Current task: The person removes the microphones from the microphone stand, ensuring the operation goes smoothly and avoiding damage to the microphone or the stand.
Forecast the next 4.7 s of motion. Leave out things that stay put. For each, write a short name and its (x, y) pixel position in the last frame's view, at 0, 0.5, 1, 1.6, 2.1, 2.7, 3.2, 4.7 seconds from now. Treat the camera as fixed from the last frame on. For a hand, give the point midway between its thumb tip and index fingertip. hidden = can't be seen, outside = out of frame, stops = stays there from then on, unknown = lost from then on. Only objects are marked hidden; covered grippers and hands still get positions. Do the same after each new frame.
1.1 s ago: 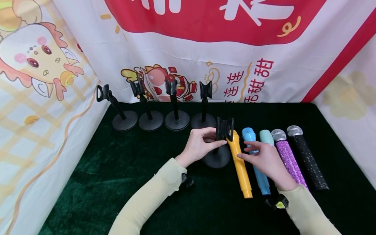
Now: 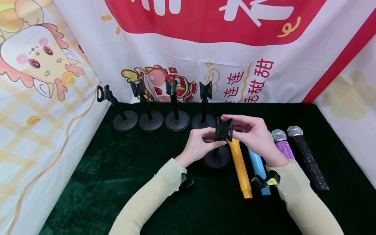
black desktop microphone stand: (220, 144) (220, 145) (221, 145) (220, 146) (220, 145) (220, 148) (219, 147) (159, 136)
left hand: (221, 137) (221, 137) (221, 137) (221, 137) (220, 138) (219, 138) (219, 139) (159, 128)
right hand: (222, 123) (219, 124) (219, 124) (218, 124) (218, 126) (217, 130) (216, 129) (233, 126)

